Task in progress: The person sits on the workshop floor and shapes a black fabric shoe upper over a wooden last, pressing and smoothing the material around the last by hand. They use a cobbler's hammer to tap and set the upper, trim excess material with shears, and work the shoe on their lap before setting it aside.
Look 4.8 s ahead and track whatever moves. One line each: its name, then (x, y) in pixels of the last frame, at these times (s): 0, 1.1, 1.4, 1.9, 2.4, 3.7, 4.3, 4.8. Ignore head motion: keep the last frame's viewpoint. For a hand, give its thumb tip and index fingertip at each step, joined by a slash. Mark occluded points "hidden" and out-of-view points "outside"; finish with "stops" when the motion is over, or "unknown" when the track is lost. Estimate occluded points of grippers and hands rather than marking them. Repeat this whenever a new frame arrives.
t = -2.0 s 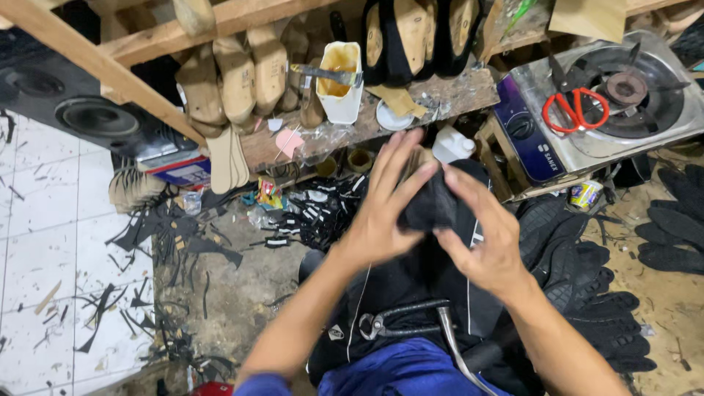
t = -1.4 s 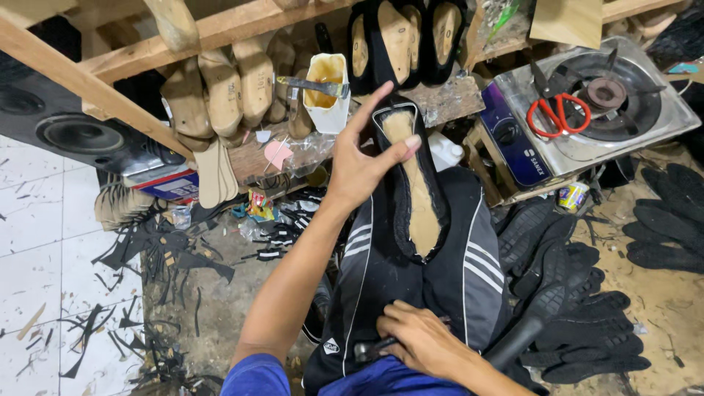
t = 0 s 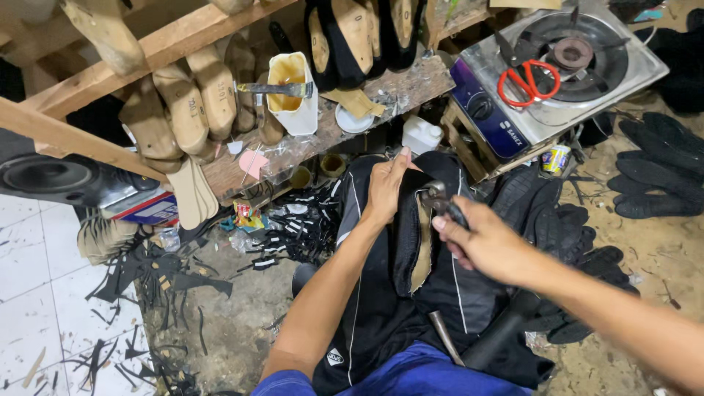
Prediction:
black shoe upper on wooden last: (416, 231) (412, 234) (416, 234) (404, 229) (403, 223) (416, 239) stops
black-handled lasting pincers: (453, 215) (463, 237) (468, 221) (428, 227) (410, 90) (435, 210) (441, 197) (453, 201)
left hand: (406, 151)/(421, 175) (401, 155)/(413, 179) (405, 154)/(416, 179) (392, 151)/(407, 175) (390, 144)/(408, 169) (409, 157)/(413, 179) (410, 153)/(413, 175) (420, 158)/(418, 183)
right hand: (435, 223)/(444, 232) (451, 237)/(448, 246) (449, 218)/(454, 230) (421, 239)/(429, 242) (395, 95)/(408, 100) (467, 213)/(466, 207) (467, 207)/(464, 196) (483, 213)/(477, 203)

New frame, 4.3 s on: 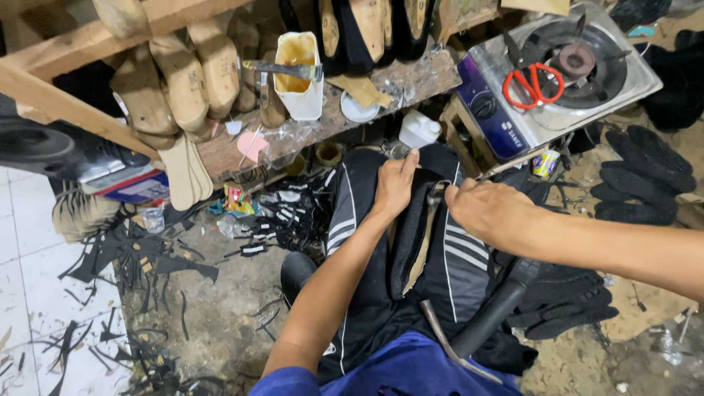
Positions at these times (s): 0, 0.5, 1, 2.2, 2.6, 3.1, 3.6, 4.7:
black shoe upper on wooden last: (416, 233) (420, 235) (420, 235) (420, 234) (420, 234) (416, 236) (418, 226) (416, 202)
black-handled lasting pincers: (451, 196) (461, 200) (460, 192) (464, 196) (470, 202) (486, 212) (462, 207) (449, 235)
left hand: (416, 149)/(416, 171) (425, 154)/(420, 179) (420, 152)/(421, 174) (419, 151)/(423, 177) (424, 153)/(427, 179) (417, 153)/(422, 179) (414, 135)/(427, 160) (397, 135)/(418, 174)
right hand: (472, 207)/(469, 196) (487, 214)/(481, 203) (481, 207)/(477, 191) (472, 216)/(473, 200) (465, 216)/(481, 207) (467, 212)/(479, 220) (453, 219)/(463, 215) (448, 251)/(470, 243)

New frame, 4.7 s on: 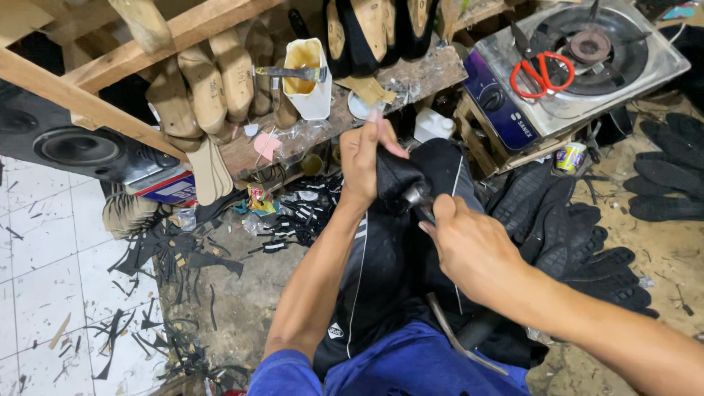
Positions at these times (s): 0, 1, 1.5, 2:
black shoe upper on wooden last: (396, 181) (382, 191) (382, 191) (374, 190)
black-handled lasting pincers: (428, 212) (403, 225) stops
left hand: (372, 118)/(397, 155) (342, 135)/(363, 172) (345, 137)/(363, 174) (334, 136)/(352, 172)
right hand: (427, 228)/(449, 219) (401, 240)/(417, 227) (402, 243)/(419, 232) (393, 237)/(394, 225)

